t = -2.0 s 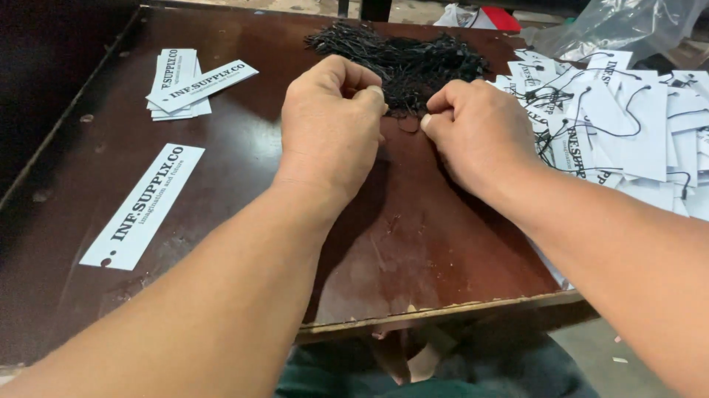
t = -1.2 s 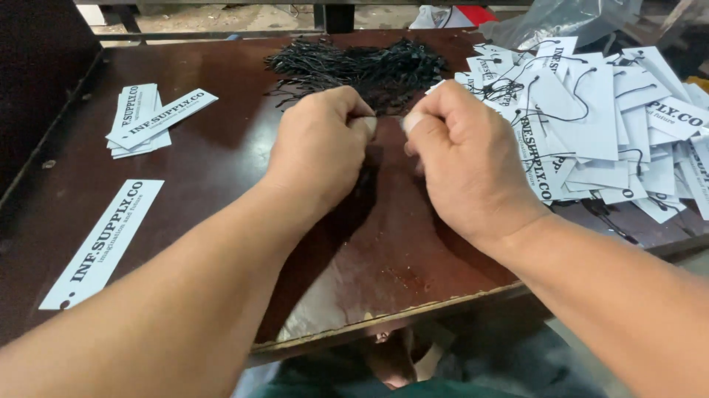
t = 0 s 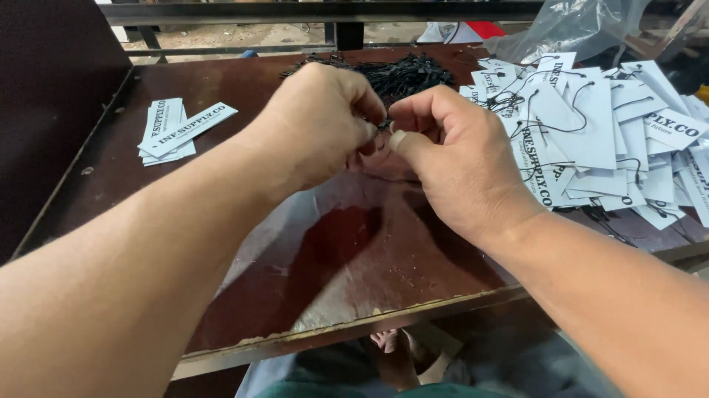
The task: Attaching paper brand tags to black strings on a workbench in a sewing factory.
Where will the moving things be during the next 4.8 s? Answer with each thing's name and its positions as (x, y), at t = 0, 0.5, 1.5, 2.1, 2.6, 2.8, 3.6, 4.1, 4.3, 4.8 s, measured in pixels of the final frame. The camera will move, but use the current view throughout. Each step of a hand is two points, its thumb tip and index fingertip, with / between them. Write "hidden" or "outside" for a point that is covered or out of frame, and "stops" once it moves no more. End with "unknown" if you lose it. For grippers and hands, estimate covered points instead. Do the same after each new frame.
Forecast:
white paper brand tag: (188, 129) (188, 129) (188, 120) (169, 111) (155, 99) (145, 77) (362, 133) (363, 136) (385, 170) (380, 184)
black tag string: (387, 128) (387, 201) (394, 193) (393, 192) (393, 191) (391, 193) (403, 194) stops
left hand: (364, 136)/(380, 129) (381, 157)/(398, 122) (163, 145)/(150, 142) (151, 118)/(148, 142) (119, 100)/(113, 118) (112, 102)/(129, 102) (330, 102)/(327, 81) (347, 91)/(337, 95) (390, 122)/(392, 128) (391, 136)/(398, 147)
right hand: (397, 138)/(389, 124) (372, 159)/(376, 165) (388, 152)/(390, 166) (390, 152)/(391, 167) (390, 152)/(391, 167) (390, 153)/(390, 166) (400, 146)/(398, 161) (405, 137)/(407, 150) (401, 132)/(406, 145) (388, 137)/(399, 159)

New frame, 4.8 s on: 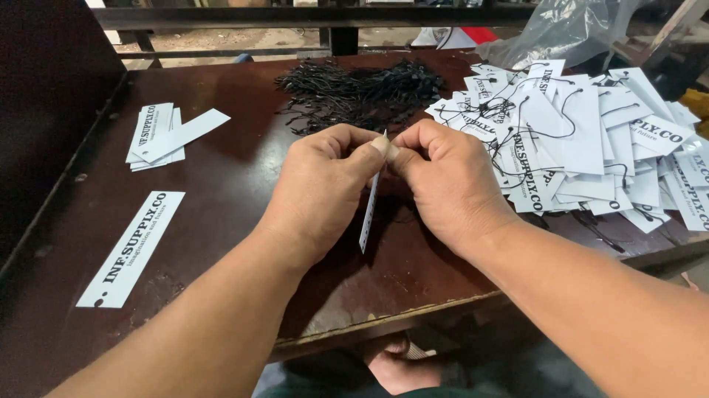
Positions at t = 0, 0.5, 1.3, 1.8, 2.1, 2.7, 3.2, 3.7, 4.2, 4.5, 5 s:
white paper brand tag: (372, 193) (376, 198) (385, 201) (383, 204) (391, 205) (380, 205) (391, 185) (401, 178) (408, 172) (441, 125) (518, 82)
black tag string: (399, 197) (400, 199) hidden hidden hidden hidden (373, 140) (345, 132) (356, 138) (412, 92) (491, 54)
left hand: (383, 145)/(390, 155) (386, 147)/(392, 157) (380, 149)/(385, 159) (383, 153)/(382, 162) (382, 151)/(377, 168) (363, 148)/(363, 165) (346, 140)/(348, 154) (294, 122)/(299, 123) (295, 117)/(304, 118) (289, 139)/(300, 136) (356, 174)/(373, 173)
right hand: (380, 145)/(392, 166) (386, 149)/(389, 168) (388, 152)/(389, 166) (390, 153)/(387, 175) (388, 151)/(384, 172) (384, 167)/(382, 183) (404, 158)/(386, 157) (412, 158)/(398, 146) (416, 149)/(418, 148) (450, 101)/(449, 97) (535, 61)/(532, 43)

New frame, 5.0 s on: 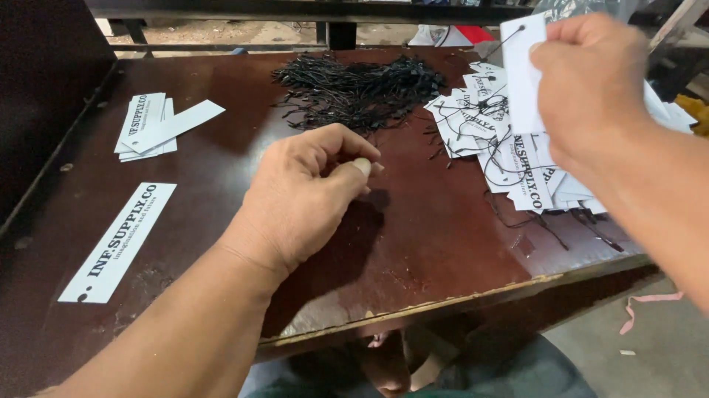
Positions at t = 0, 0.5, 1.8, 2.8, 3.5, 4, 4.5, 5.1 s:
white paper brand tag: (525, 74) hidden (597, 97) stops
black tag string: hidden hidden hidden (392, 112) (375, 112) (383, 146) (381, 169) (375, 178)
left hand: (359, 164)/(376, 165) (286, 135)/(307, 121) (302, 132)/(316, 132) (400, 131)/(392, 86) (377, 81)/(376, 92) (349, 80)/(357, 86) (354, 105)/(353, 115) (324, 103)/(349, 99)
right hand: (540, 55)/(538, 37) (419, 87)/(405, 82) (366, 118)/(361, 107) (412, 96)/(408, 96) (433, 74)/(426, 60) (425, 138)/(409, 111) (389, 129)/(390, 136) (396, 132)/(391, 126)

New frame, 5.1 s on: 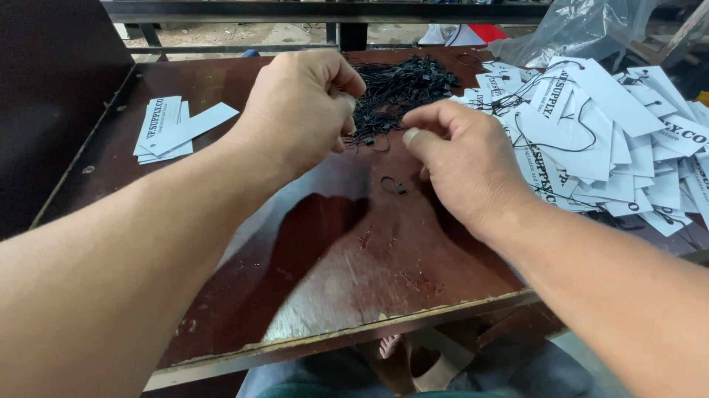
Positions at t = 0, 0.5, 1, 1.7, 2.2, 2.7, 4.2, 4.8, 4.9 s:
white paper brand tag: (189, 128) (189, 128) (189, 128) (207, 118) (178, 115) (171, 60) (383, 180) (411, 190) (396, 182)
black tag string: (388, 180) (385, 189) (386, 192) (388, 191) (387, 190) (387, 190) (404, 193) (401, 177) (400, 174)
left hand: (338, 105)/(362, 102) (363, 125)/(388, 105) (351, 119)/(368, 106) (172, 136)/(152, 126) (175, 113)/(149, 137) (145, 63)/(146, 57) (390, 156)/(404, 155) (390, 131)/(384, 142) (386, 128)/(380, 137)
right hand: (409, 134)/(404, 128) (373, 139)/(380, 136) (383, 149)/(385, 161) (396, 147)/(397, 161) (396, 147)/(397, 162) (398, 147)/(399, 159) (404, 138)/(404, 148) (400, 150)/(389, 158) (410, 151)/(403, 160)

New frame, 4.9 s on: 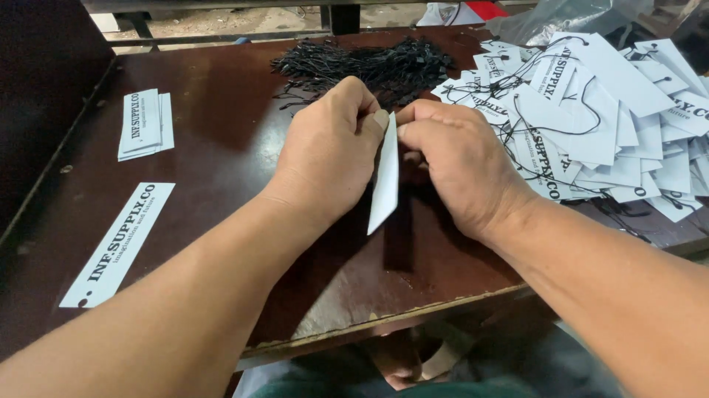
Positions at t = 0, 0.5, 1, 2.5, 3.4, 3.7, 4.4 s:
white paper brand tag: (385, 177) (414, 177) (412, 173) hidden (612, 104) stops
black tag string: (392, 166) (389, 152) hidden hidden hidden hidden hidden
black tag string: hidden hidden hidden hidden (347, 138) (362, 128) (356, 139)
left hand: (376, 117)/(371, 127) (376, 130)/(374, 125) (369, 115)/(366, 123) (304, 119)/(308, 105) (319, 134)/(334, 113) (355, 137)/(361, 131) (348, 132)/(347, 139)
right hand: (402, 141)/(394, 151) (392, 146)/(382, 147) (396, 143)/(384, 145) (467, 62)/(449, 54) (364, 141)/(373, 139) (374, 117)/(373, 115) (355, 152)/(335, 125)

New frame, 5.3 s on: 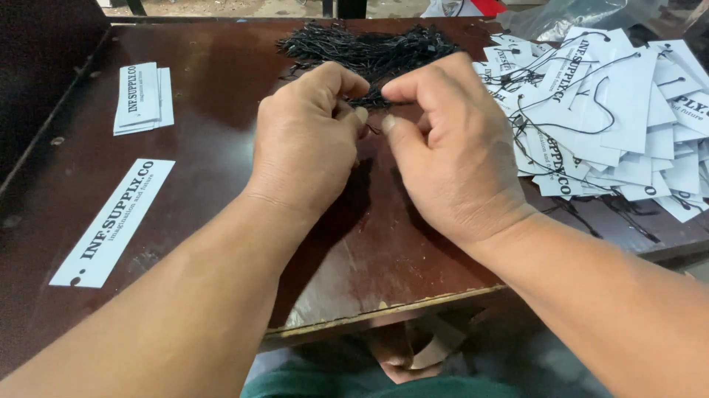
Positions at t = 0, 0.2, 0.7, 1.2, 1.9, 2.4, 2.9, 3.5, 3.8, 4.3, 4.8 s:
white paper brand tag: (137, 94) (137, 94) (137, 94) (97, 54) (342, 102) (372, 93) (390, 159) (395, 161) (397, 156) (402, 141) (415, 129)
black tag string: (371, 128) (371, 129) (384, 163) (388, 157) (403, 156) (400, 185) (404, 177) (410, 166) (398, 140) (376, 94) (373, 87)
left hand: (355, 117)/(366, 98) (360, 123)/(381, 96) (181, 98)/(111, 103) (103, 96)/(108, 114) (269, 102)/(308, 75) (340, 49)/(332, 37) (400, 100)/(404, 112) (384, 93)/(382, 115) (375, 92)/(373, 116) (355, 79)/(361, 109) (338, 70)/(345, 85)
right hand: (394, 120)/(391, 105) (379, 135)/(378, 131) (387, 129)/(392, 145) (389, 127)/(396, 143) (403, 108)/(401, 117) (398, 107)/(401, 127) (402, 111)/(401, 126) (410, 113)/(406, 136) (405, 130)/(393, 135) (415, 115)/(406, 94) (405, 126)/(415, 82)

